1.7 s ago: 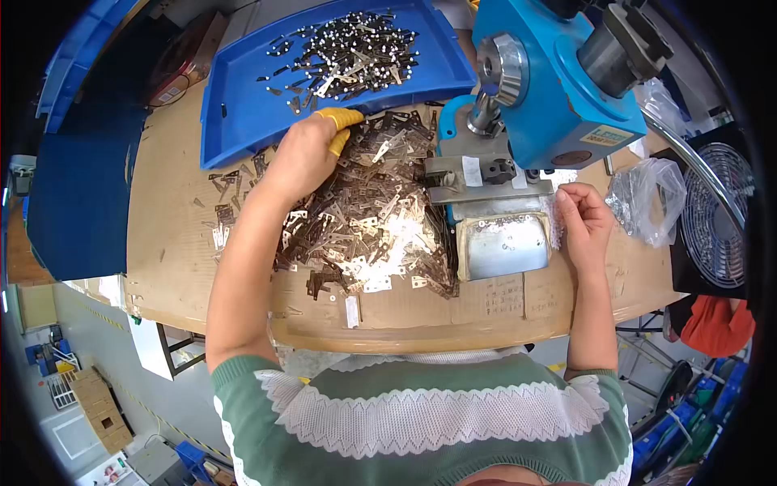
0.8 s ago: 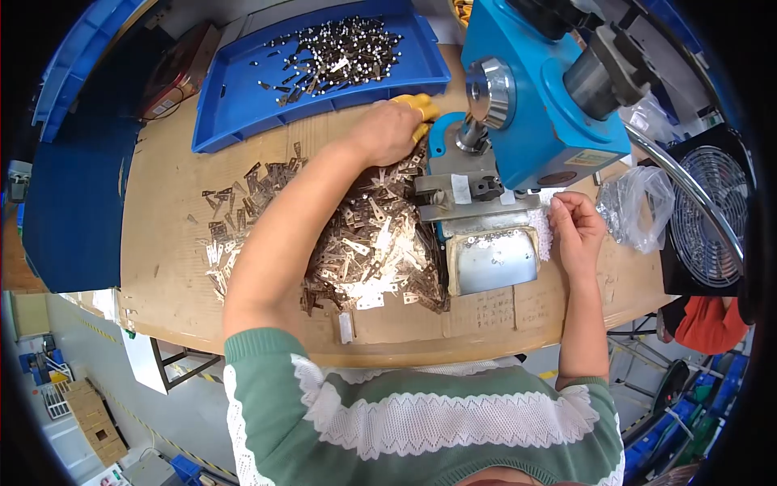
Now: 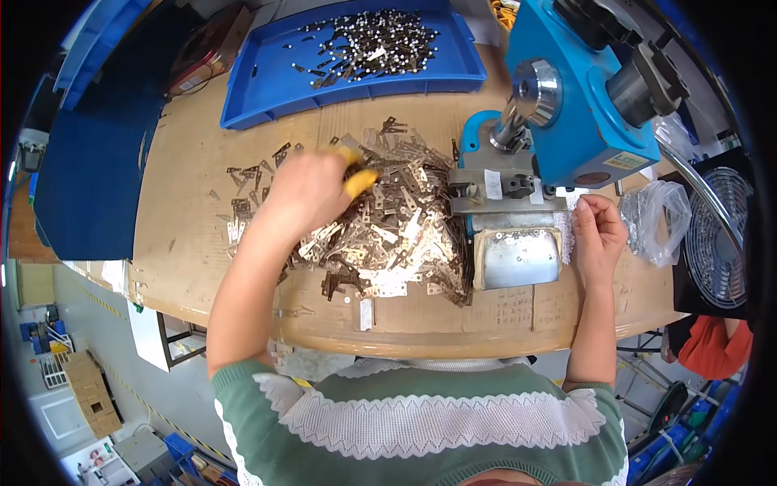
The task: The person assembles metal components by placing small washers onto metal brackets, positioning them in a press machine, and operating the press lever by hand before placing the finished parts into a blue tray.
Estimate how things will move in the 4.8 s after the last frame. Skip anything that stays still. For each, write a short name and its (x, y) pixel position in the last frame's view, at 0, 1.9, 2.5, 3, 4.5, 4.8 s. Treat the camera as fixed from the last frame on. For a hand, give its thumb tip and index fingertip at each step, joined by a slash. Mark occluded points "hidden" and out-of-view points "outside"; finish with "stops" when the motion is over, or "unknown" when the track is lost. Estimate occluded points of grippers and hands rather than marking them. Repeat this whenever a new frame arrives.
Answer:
left hand: (367, 178)/(351, 160) (381, 178)/(401, 147) (399, 76)/(399, 35) (406, 186)/(425, 158) (361, 182)/(349, 157) (401, 154)/(386, 119)

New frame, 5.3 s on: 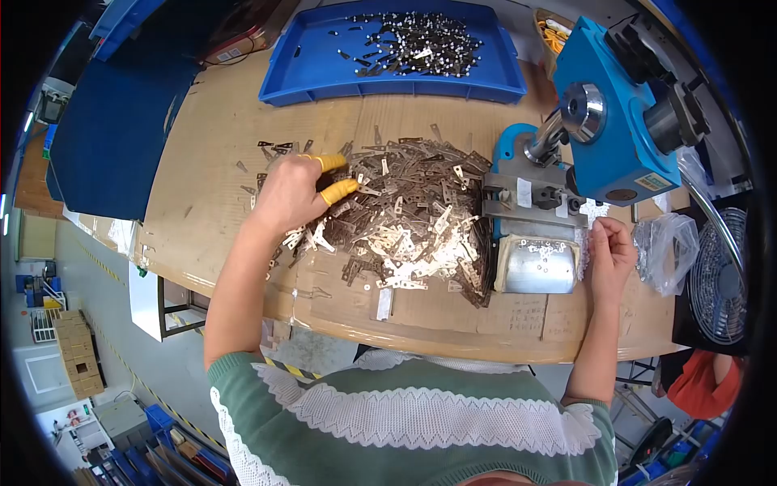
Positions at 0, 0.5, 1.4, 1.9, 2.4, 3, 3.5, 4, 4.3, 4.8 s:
blue plastic tray: (393, 52) (393, 52) (393, 52) (404, 65) (424, 90) stops
left hand: (349, 183)/(338, 158) (347, 180)/(335, 154) (452, 182)/(433, 157) (430, 99)/(404, 111) (452, 188)/(439, 156) (450, 242)/(449, 198) (458, 230)/(454, 219) (454, 214)/(460, 205) (539, 208)/(545, 187) (532, 241)/(536, 210)
right hand: (597, 224)/(597, 221) (601, 224)/(600, 220) (602, 224)/(602, 221) (601, 227)/(602, 224) (599, 236)/(599, 232) (602, 235)/(601, 230) (601, 235)/(600, 230) (573, 289)/(578, 277) (547, 301)/(561, 283) (554, 282)/(567, 263)

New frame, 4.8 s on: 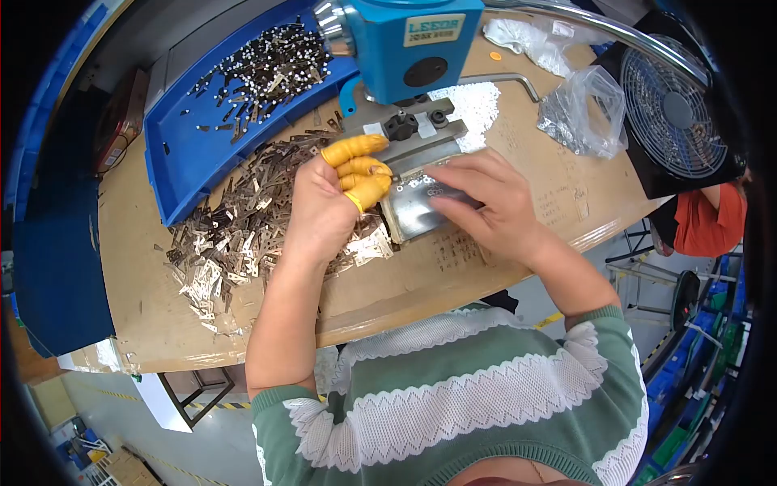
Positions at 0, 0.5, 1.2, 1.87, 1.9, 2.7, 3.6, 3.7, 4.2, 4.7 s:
flat copper bracket: (391, 179) (410, 194) hidden hidden hidden hidden hidden hidden hidden (405, 172)
left hand: (388, 179)/(382, 146) (391, 176)/(396, 159) (393, 176)/(399, 158) (398, 176)/(404, 157) (399, 176)/(404, 157) (397, 178)/(397, 160) (396, 178)/(398, 158) (395, 179)/(397, 159) (397, 182)/(403, 158) (399, 185)/(381, 139)
right hand: (437, 206)/(437, 180) (451, 193)/(457, 188) (463, 139)/(454, 122) (482, 162)/(477, 132) (480, 163)/(476, 131) (551, 113)/(543, 107) (541, 121)/(536, 118) (535, 128)/(532, 125) (521, 129)/(520, 126) (433, 166)/(433, 158)

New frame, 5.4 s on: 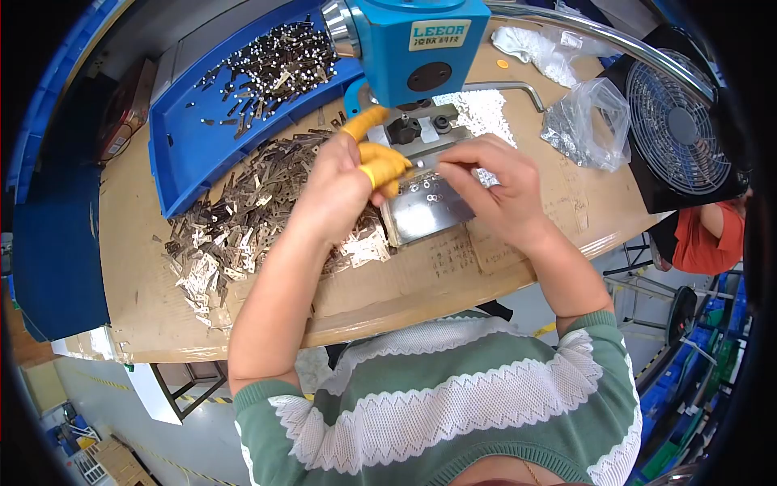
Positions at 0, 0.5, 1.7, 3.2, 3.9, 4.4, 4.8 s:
chrome press lever with black knob: (631, 45) (632, 49) (623, 47) (623, 47) (623, 47) (529, 113) (635, 51)
flat copper bracket: (412, 165) (394, 117) hidden hidden hidden hidden hidden
flat copper bracket: hidden hidden (360, 159) (408, 178) (395, 117) (394, 119) hidden
left hand: (399, 166)/(383, 121) (377, 120)/(359, 78) (344, 161)/(342, 130) (399, 180)/(382, 134) (376, 119)/(361, 77) (378, 118)/(360, 82) (328, 178)/(303, 140)
right hand: (447, 171)/(451, 164) (675, 123)/(683, 88) (436, 96)/(415, 85) (430, 174)/(431, 167) (566, 106)/(569, 83) (596, 234)/(595, 209) (467, 228)/(468, 217)

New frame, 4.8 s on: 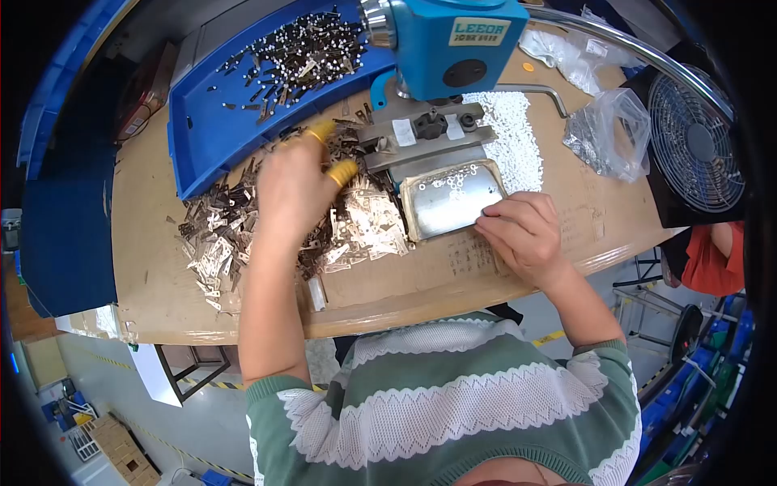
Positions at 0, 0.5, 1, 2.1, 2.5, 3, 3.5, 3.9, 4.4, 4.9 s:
flat copper bracket: hidden hidden (380, 160) (433, 184) (431, 182) (433, 182) (432, 181) (432, 180) (423, 168) (425, 175)
left hand: (351, 169)/(328, 128) (331, 166)/(335, 134) (376, 162)/(372, 129) (422, 190)/(426, 179) stops
right hand: (488, 227)/(490, 217) (484, 213)/(486, 206) (442, 106)/(435, 109) (551, 167)/(551, 161) (556, 172)/(560, 169) (556, 145)/(556, 141) (544, 132)/(542, 126) (539, 129)/(541, 126) (533, 139)/(532, 138) (441, 171)/(442, 163)

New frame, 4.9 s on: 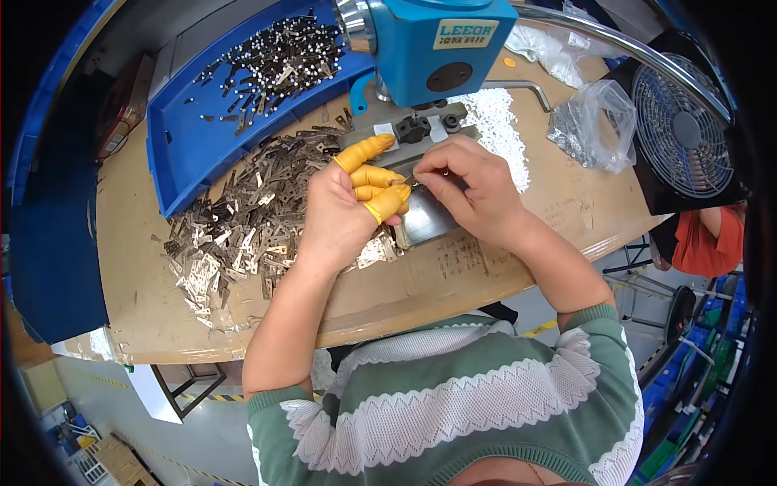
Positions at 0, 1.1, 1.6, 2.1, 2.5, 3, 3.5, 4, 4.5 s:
chrome press lever with black knob: (649, 56) (634, 96) (653, 53) stops
flat copper bracket: (410, 181) (401, 117) hidden hidden hidden hidden hidden hidden hidden
flat copper bracket: hidden hidden hidden hidden (327, 150) (373, 160) (380, 155) (423, 188) (432, 202)
left hand: (402, 191)/(387, 144) (387, 112)/(367, 73) (326, 83)/(282, 51) (318, 179)/(316, 150) (320, 162)/(316, 140) (372, 167)/(368, 145) (379, 163)/(376, 142) (418, 199)/(419, 178) (426, 206)/(429, 193)
right hand: (426, 176)/(427, 168) (728, 278)/(739, 192) (478, 232)/(485, 195) (477, 227)/(480, 202) (478, 216)/(480, 210) (473, 221)/(476, 202) (425, 113)/(422, 114) (433, 204)/(439, 190) (539, 163)/(540, 159)

